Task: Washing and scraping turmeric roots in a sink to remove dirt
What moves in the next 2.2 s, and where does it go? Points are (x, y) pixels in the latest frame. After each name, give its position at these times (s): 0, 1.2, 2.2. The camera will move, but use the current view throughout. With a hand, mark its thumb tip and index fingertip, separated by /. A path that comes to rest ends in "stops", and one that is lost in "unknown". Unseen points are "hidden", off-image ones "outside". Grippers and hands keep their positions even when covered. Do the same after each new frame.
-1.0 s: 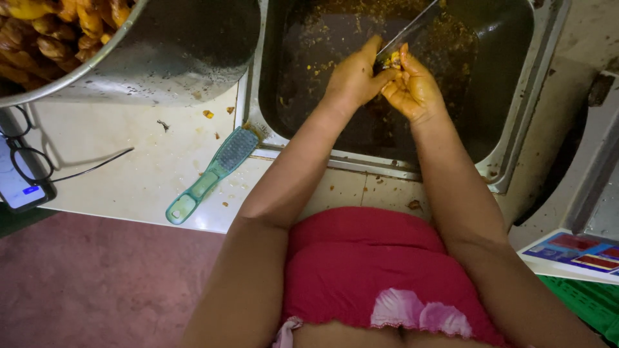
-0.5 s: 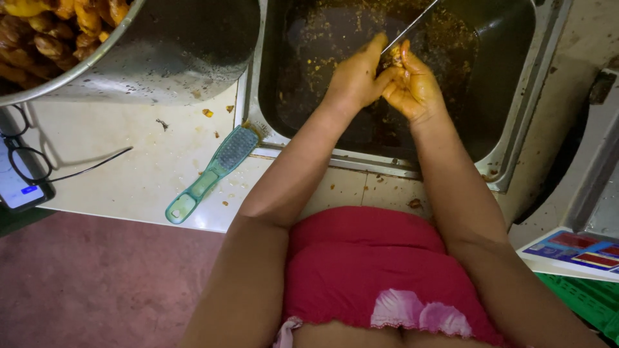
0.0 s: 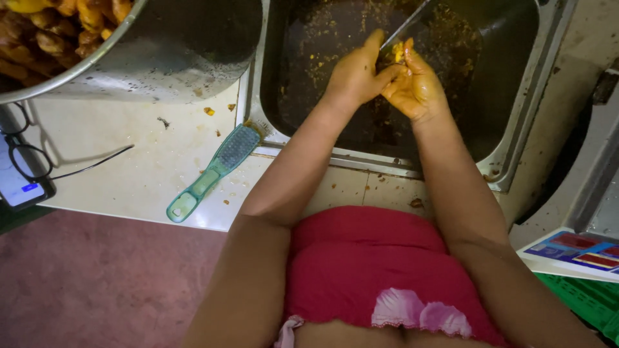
steel kitchen knife: (398, 33) (396, 33) (405, 45)
left hand: (400, 70)/(382, 33) (403, 66)/(396, 41) (400, 67)/(392, 47)

